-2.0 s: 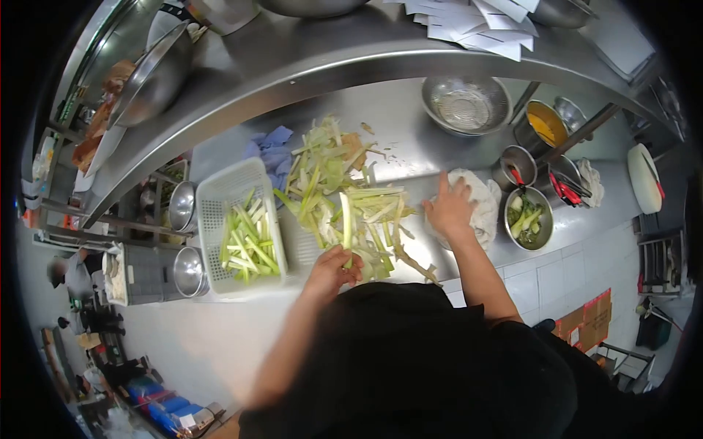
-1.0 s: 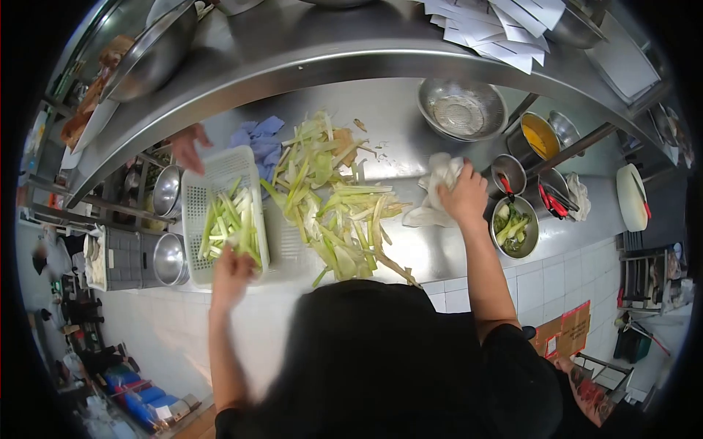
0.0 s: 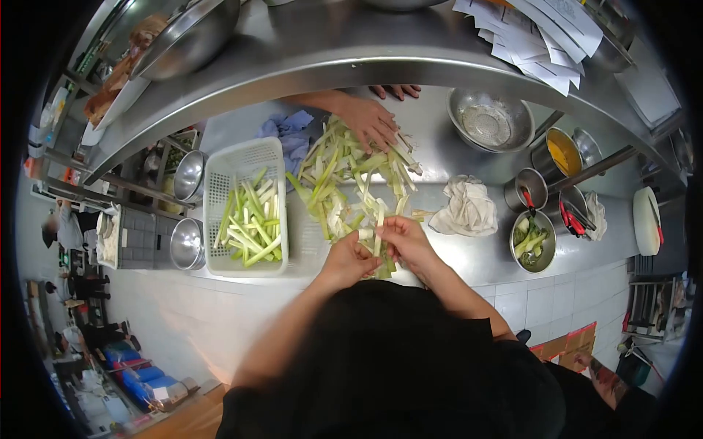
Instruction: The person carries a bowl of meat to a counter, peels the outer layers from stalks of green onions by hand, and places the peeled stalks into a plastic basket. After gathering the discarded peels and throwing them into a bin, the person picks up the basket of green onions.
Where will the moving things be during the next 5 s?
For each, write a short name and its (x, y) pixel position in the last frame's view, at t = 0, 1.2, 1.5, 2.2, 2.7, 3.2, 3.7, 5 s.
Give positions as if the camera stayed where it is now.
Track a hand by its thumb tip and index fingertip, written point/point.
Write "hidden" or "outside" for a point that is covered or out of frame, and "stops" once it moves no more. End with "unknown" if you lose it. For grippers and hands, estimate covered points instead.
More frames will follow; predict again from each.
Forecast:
green onion stalk: (379, 228) (370, 222) (362, 221) (364, 234) (374, 229) (375, 226) (374, 244) (371, 239)
left hand: (380, 256)/(369, 245) (364, 249)/(364, 245) (363, 243)/(356, 238) (360, 245)/(358, 237) (364, 243)/(366, 238) (367, 239)/(369, 231) (326, 211)/(326, 209) (374, 235)/(367, 230)
right hand: (380, 226)/(381, 230) (370, 248)/(366, 234) (368, 253)/(363, 230) (367, 250)/(361, 241) (368, 244)/(367, 243) (373, 243)/(366, 238) (380, 254)/(377, 253) (372, 243)/(383, 243)

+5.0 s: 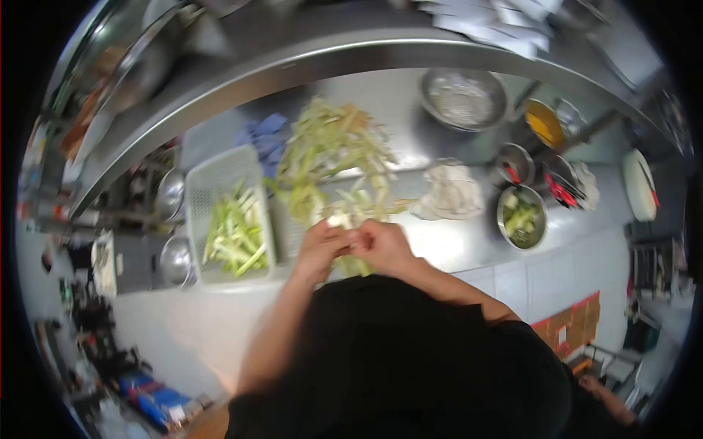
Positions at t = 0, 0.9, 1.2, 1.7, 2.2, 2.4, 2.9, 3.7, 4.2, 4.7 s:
green onion stalk: (351, 235) (352, 236) (353, 238) (338, 248) (315, 227) (290, 226) (315, 231) hidden hidden hidden
left hand: (354, 230)/(346, 227) (354, 233)/(352, 224) (353, 235)/(352, 227) (340, 221)/(343, 221) (295, 204)/(298, 203) (264, 205)/(265, 204) (290, 205)/(291, 200) (307, 222)/(294, 209) (352, 218)/(339, 220) (348, 217)/(350, 214)
right hand: (352, 239)/(364, 237) (361, 220)/(360, 218) (361, 223)/(361, 224) (353, 225)/(352, 228) (348, 234)/(349, 239) (367, 220)/(364, 228) (325, 237)/(324, 239) (361, 225)/(370, 220) (355, 190)/(355, 193) (365, 194)/(363, 199)

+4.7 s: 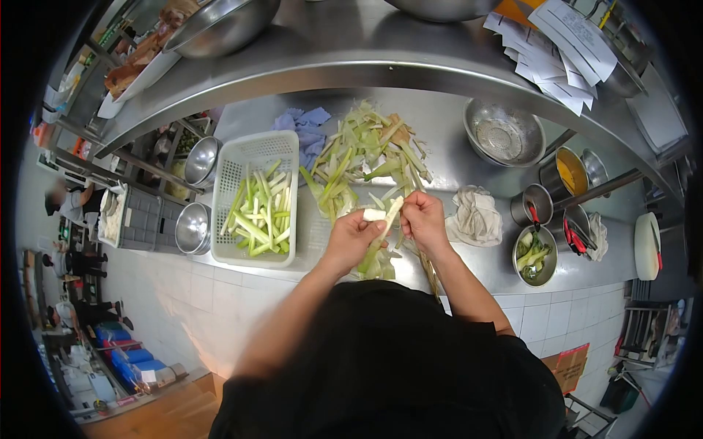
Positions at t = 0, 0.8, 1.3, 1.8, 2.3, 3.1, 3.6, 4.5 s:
green onion stalk: (388, 222) (384, 222) (379, 224) (370, 234) (367, 231) (356, 217) (330, 218) (263, 207)
left hand: (384, 220)/(386, 218) (379, 220)/(381, 218) (378, 222)/(378, 213) (374, 216)/(376, 214) (371, 216)/(371, 212) (356, 217)/(350, 199) (330, 211)/(319, 196) (277, 217)/(256, 210)
right hand: (403, 203)/(400, 207) (398, 203)/(395, 205) (400, 203)/(398, 204) (398, 205)/(400, 211) (401, 205)/(397, 212) (403, 213)/(394, 217) (399, 217)/(407, 208) (367, 246)/(377, 217)

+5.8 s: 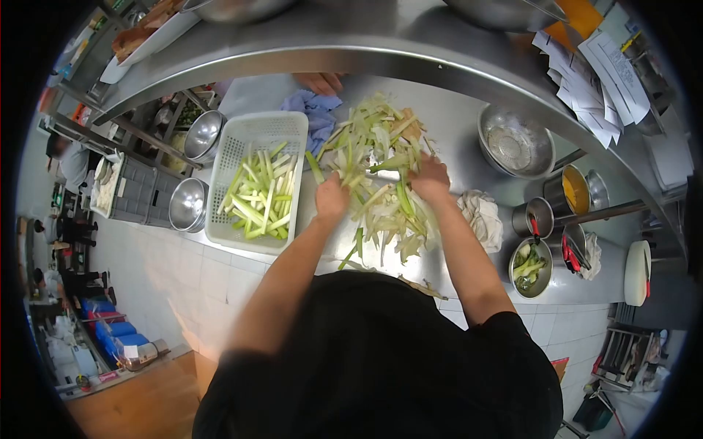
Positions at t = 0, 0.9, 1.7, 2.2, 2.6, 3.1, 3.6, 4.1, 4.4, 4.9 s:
bunch of green onion peels: (379, 179) (394, 189) (392, 199) (385, 172) (395, 182) (378, 177) (402, 185) (406, 180) (443, 179) (635, 322)
left hand: (348, 184)/(340, 178) (380, 224)/(362, 192) (382, 235)/(352, 202) (384, 178)/(366, 160) (384, 190)/(379, 174) (377, 174)/(367, 159) (400, 144)/(401, 140) (408, 171)/(405, 169) (437, 175)/(438, 171) (639, 324)/(639, 319)
right hand: (412, 172)/(420, 157) (429, 196)/(431, 173) (411, 286)/(433, 249) (407, 203)/(422, 171) (419, 204)/(423, 178) (372, 201)/(383, 172) (412, 198)/(421, 187) (401, 181)/(409, 179) (437, 188)/(443, 180) (632, 333)/(632, 324)

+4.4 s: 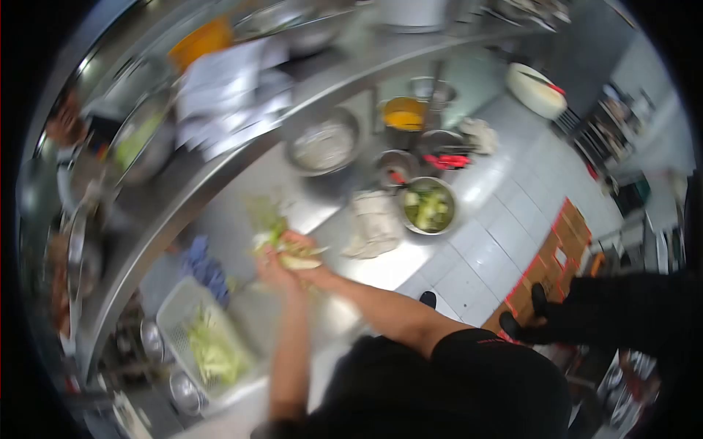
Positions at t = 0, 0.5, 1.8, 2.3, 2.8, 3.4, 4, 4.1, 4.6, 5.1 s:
bunch of green onion peels: (279, 239) (538, 138) (567, 74) (559, 78) hidden hidden hidden hidden hidden hidden
white plastic basket of green onions: (205, 338) (205, 338) (205, 338) (205, 338) (205, 338) (205, 338) (205, 338) (205, 338) (211, 348) (446, 244)
left hand: (268, 244)/(271, 238) (547, 136)/(544, 132) (564, 66)/(562, 69) (558, 67)/(552, 69) (567, 100)/(555, 94) (548, 221)/(537, 234) (390, 355)/(379, 364) (325, 368)/(321, 373) (246, 377)/(244, 377) (418, 326)/(400, 305)
right hand: (277, 251)/(278, 241) (550, 150)/(544, 142) (568, 70)/(565, 70) (541, 93)/(540, 95) (557, 156)/(557, 158) (527, 183)/(519, 187) (483, 286)/(466, 295) (471, 273)/(465, 275) (464, 275)/(457, 272) (519, 208)/(500, 199)

